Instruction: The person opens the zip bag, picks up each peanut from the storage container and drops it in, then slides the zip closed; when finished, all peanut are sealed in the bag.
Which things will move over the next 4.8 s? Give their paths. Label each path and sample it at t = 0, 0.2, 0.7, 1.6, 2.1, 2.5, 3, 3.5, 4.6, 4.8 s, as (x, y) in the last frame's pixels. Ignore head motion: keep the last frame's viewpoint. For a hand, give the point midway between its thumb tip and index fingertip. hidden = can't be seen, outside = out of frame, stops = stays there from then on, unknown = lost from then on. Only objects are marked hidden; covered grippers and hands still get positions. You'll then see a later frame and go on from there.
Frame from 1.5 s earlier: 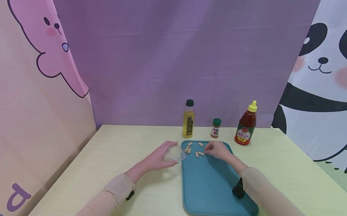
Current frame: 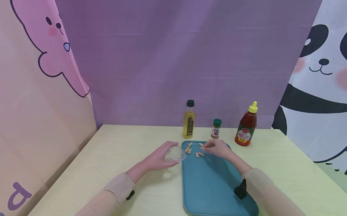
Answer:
peanut in shell: (202, 148) (199, 147) (188, 148) (182, 153) hidden hidden hidden hidden hidden hidden
right hand: (208, 147) (206, 145) (195, 146) (189, 152) (195, 146) (203, 140) (205, 139) (205, 143) (204, 148) (204, 148)

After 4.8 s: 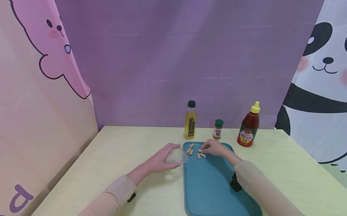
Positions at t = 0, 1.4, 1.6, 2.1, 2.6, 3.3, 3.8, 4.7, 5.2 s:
peanut in shell: (200, 151) (190, 152) (187, 154) (183, 158) hidden hidden hidden hidden hidden
right hand: (206, 149) (197, 151) (194, 153) (191, 155) (192, 154) (204, 147) (207, 148) (208, 154) (208, 154)

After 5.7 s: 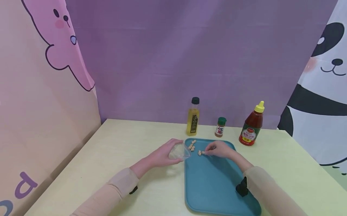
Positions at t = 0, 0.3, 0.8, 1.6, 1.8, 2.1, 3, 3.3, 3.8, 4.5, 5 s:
peanut in shell: (203, 152) (204, 147) (196, 145) (185, 152) (184, 153) hidden hidden hidden hidden hidden hidden
right hand: (210, 151) (211, 146) (202, 145) (193, 150) (192, 150) (193, 150) (203, 147) (202, 151) (204, 153) stops

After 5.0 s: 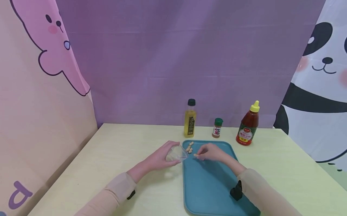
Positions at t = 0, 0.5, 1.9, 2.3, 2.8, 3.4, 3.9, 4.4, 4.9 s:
peanut in shell: (196, 155) (195, 149) (184, 156) hidden hidden hidden hidden hidden hidden
peanut in shell: (191, 144) (191, 144) (191, 144) (191, 144) (191, 144) (191, 144) (194, 147) (198, 151) (197, 152)
right hand: (203, 155) (203, 149) (192, 152) (194, 146) (195, 139) (197, 141) (200, 143) (203, 146) (203, 149)

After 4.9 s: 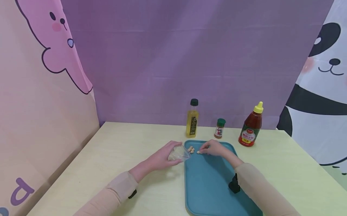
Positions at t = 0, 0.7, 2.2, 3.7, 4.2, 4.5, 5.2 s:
peanut in shell: (199, 152) (201, 152) (187, 153) hidden hidden hidden hidden
right hand: (205, 150) (207, 151) (195, 152) (198, 146) (200, 148) (199, 149) (198, 151)

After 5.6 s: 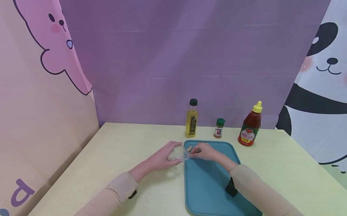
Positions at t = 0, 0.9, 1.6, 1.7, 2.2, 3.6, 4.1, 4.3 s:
peanut in shell: (191, 155) (193, 153) (186, 152) (186, 152) (184, 155) hidden hidden hidden
right hand: (197, 153) (200, 152) (193, 151) (192, 151) (192, 151) (195, 144) (197, 146) (197, 147)

